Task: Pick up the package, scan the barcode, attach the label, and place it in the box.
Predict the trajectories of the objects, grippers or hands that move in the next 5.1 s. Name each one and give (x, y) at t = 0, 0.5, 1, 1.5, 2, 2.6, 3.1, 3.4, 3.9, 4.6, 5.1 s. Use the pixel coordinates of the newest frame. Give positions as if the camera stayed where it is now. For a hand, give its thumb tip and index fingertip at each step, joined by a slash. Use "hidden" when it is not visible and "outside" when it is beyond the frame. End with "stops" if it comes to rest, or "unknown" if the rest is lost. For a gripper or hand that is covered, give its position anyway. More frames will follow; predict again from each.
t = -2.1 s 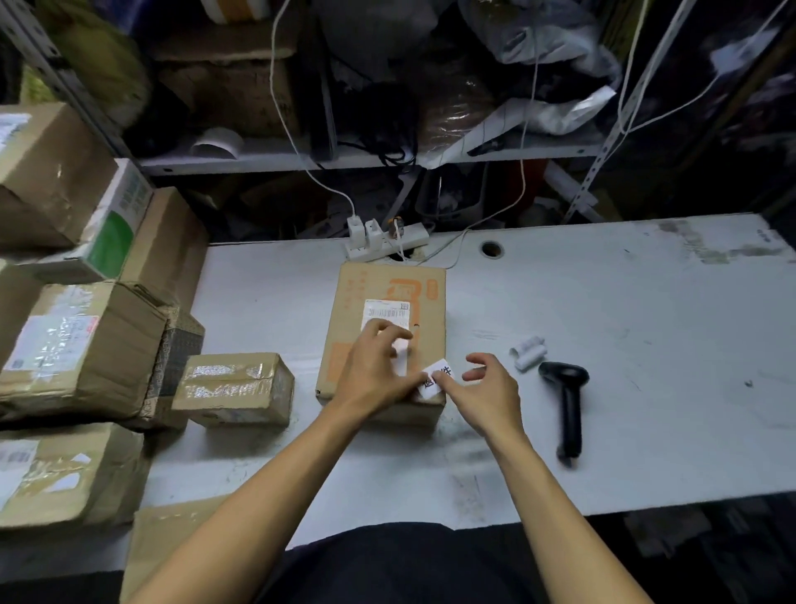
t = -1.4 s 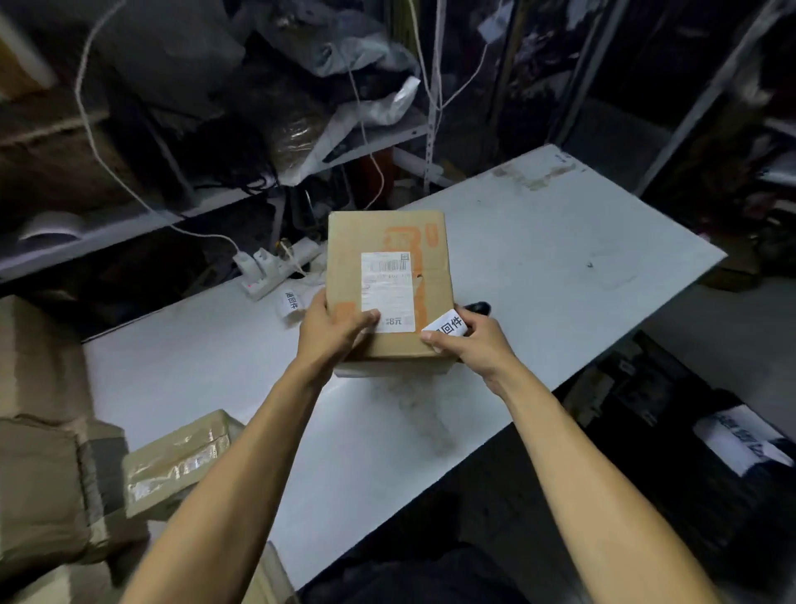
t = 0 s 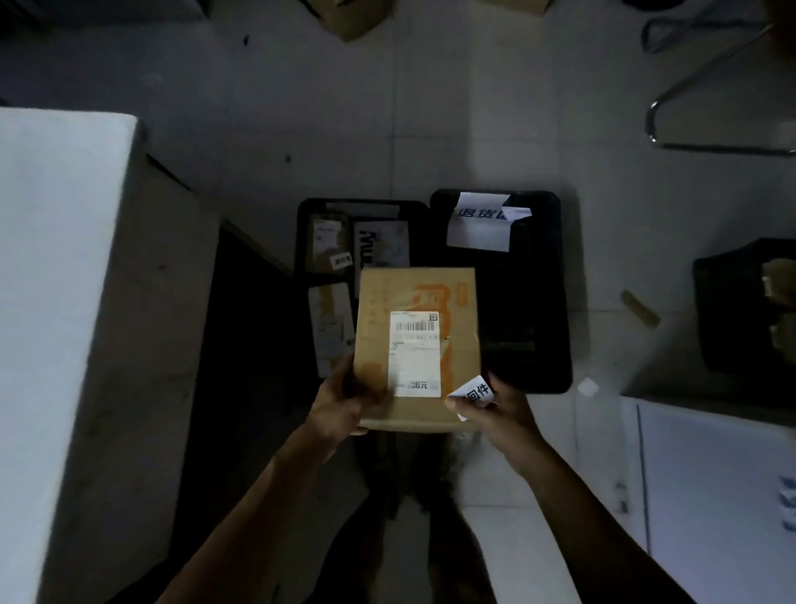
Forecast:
large cardboard box with orange print: (417, 346) (380, 248) (383, 248) (383, 248) hidden hidden hidden hidden hidden hidden hidden
white return sticker: (471, 395) (410, 275) (414, 277) (414, 277) hidden hidden hidden hidden hidden hidden hidden
left hand: (394, 399)/(361, 350) (359, 280)/(343, 259) (364, 292)/(358, 286) (268, 449)/(255, 423) unknown
right hand: (449, 408)/(459, 392) (394, 281)/(407, 271) (408, 294)/(436, 273) (300, 434)/(303, 399) unknown

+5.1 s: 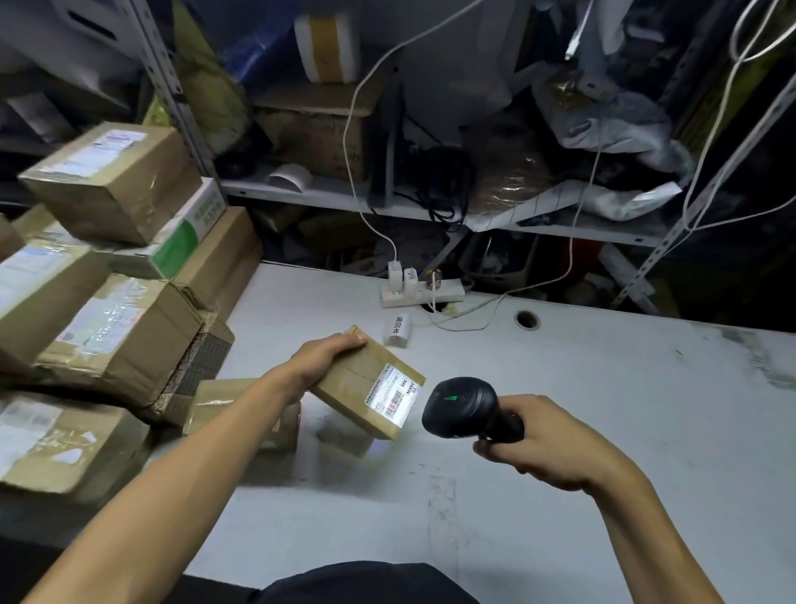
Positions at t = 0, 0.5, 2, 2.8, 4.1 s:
small plain cardboard box: (367, 384) (376, 384) (421, 401) stops
black barcode scanner: (470, 413) (508, 448) (515, 504) stops
white strip of return labels: (546, 431) (546, 431) (458, 385) (461, 358) (452, 381)
left hand: (367, 338)/(359, 356) (375, 347)/(361, 347) (455, 405)/(453, 357) (424, 379)/(413, 322) (428, 354)/(440, 342)
right hand: (480, 445)/(487, 444) (513, 476)/(520, 475) (465, 378)/(479, 379) (478, 349)/(495, 349) (450, 362)/(476, 375)

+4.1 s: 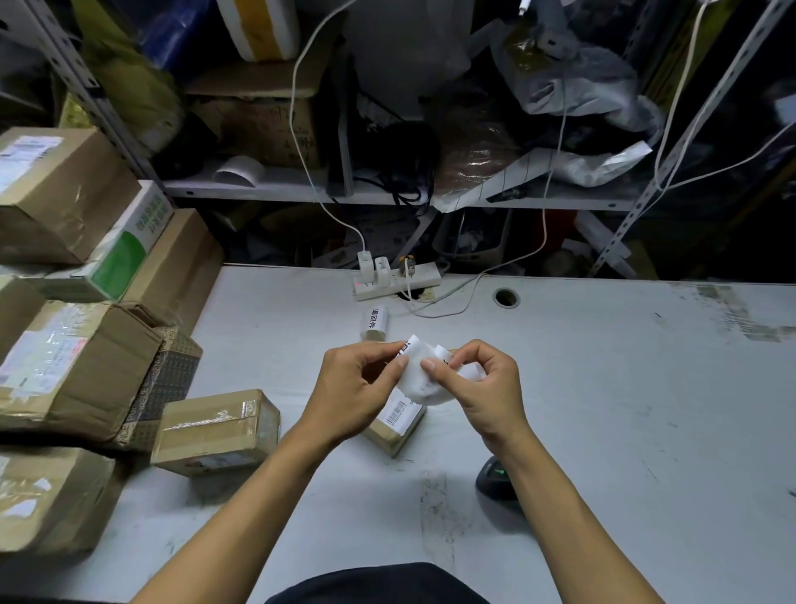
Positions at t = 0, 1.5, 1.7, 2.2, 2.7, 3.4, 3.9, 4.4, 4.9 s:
small plain cardboard box: (396, 421) (396, 421) (396, 421) (359, 395) (396, 392) outside outside outside outside
white strip of return labels: (433, 374) (475, 370) stops
white return sticker: (413, 355) (410, 414) (410, 452) (443, 376) (482, 400) outside outside outside outside
left hand: (400, 356)/(412, 342) (405, 408)/(368, 410) (408, 448)/(375, 430) (367, 414)/(331, 381) (394, 409)/(378, 370) outside outside outside outside
right hand: (424, 363)/(451, 374) (424, 392)/(407, 392) (403, 435)/(385, 433) (421, 379)/(444, 364) (442, 414)/(466, 401) outside outside outside outside

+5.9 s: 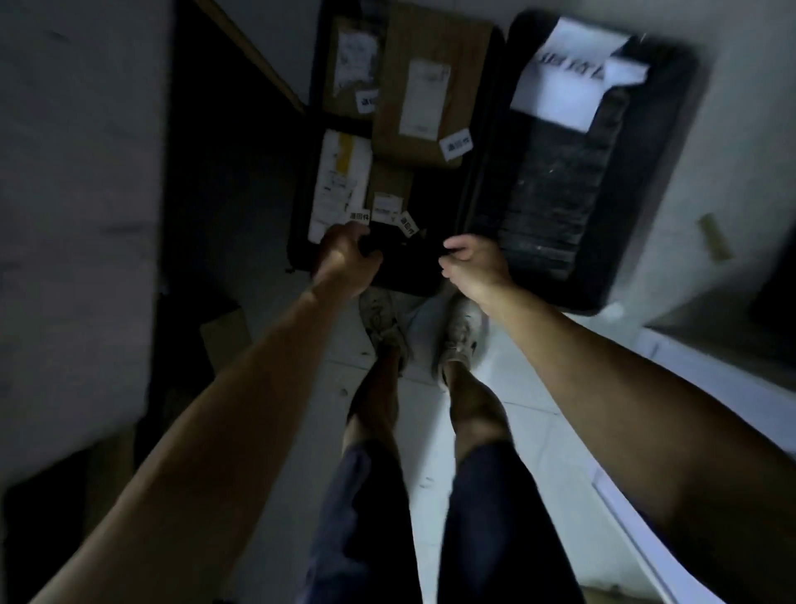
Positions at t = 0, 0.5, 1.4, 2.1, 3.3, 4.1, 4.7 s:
left hand: (377, 253)/(364, 232) outside outside outside outside outside outside
right hand: (438, 262)/(438, 252) outside/(57, 589) outside outside outside outside outside

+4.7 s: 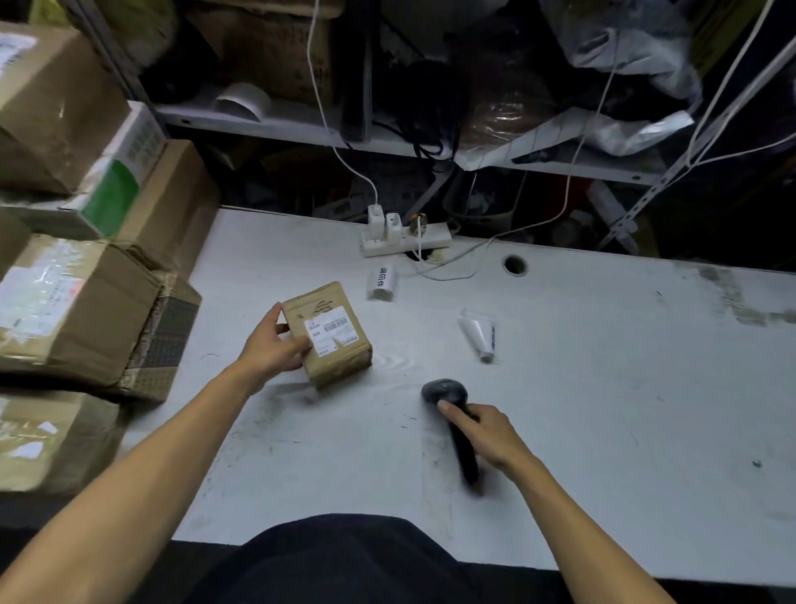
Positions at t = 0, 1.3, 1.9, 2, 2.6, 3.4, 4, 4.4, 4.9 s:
small taped cardboard box: (326, 334) (252, 328) (252, 328) (252, 328) (252, 328) (273, 319) (688, 510) outside outside
white strip of return labels: (478, 334) (374, 313) (411, 351) (405, 368) (435, 349) stops
white return sticker: hidden (392, 316) (398, 322) (399, 328) (323, 310) (367, 335) (635, 463) outside outside
left hand: (307, 342)/(304, 312) (326, 324)/(365, 298) (383, 351)/(387, 332) (375, 355)/(384, 338) (301, 305)/(308, 314) (309, 354)/(295, 319) (595, 451)/(589, 389) outside outside
right hand: (444, 401)/(461, 432) (391, 310)/(380, 301) (356, 320)/(384, 328) (352, 330)/(387, 336) (410, 323)/(441, 324) (350, 351)/(373, 321) (612, 484)/(650, 456) outside outside

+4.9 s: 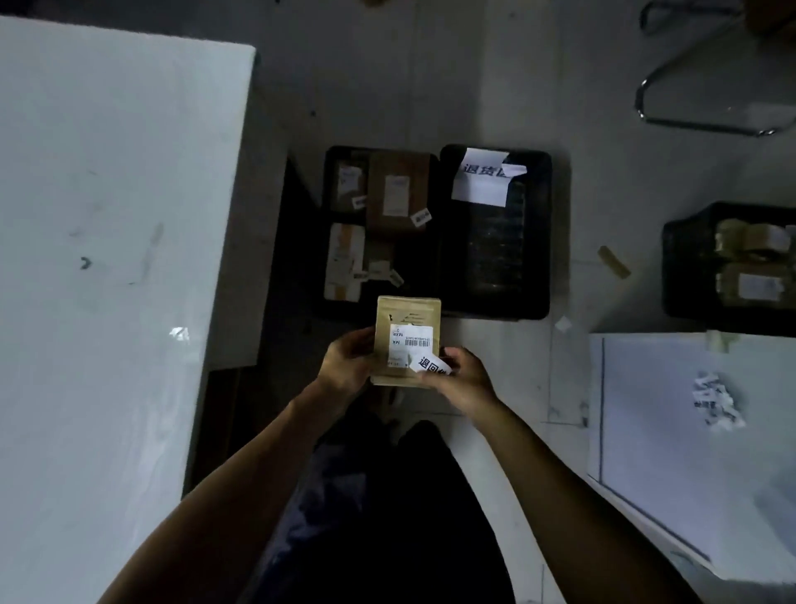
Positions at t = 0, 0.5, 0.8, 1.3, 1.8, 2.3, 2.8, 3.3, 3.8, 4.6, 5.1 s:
small taped cardboard box: (407, 341) (403, 270) (394, 273) (390, 288) (380, 290) (382, 290) (382, 290) hidden hidden hidden hidden
white return sticker: (430, 364) (418, 297) (411, 280) (404, 285) (396, 287) (395, 255) hidden hidden hidden hidden hidden
left hand: (381, 368)/(385, 340) (389, 296)/(385, 283) (389, 294)/(372, 280) (386, 295)/(375, 302) (366, 303)/(368, 310) (385, 275)/(382, 275) (219, 407)/(218, 398) outside outside outside outside
right hand: (414, 374)/(433, 357) (406, 299)/(418, 294) (409, 287)/(412, 277) (405, 287)/(403, 268) (392, 296)/(402, 290) (422, 284)/(420, 275) (253, 358)/(239, 343) outside outside outside outside

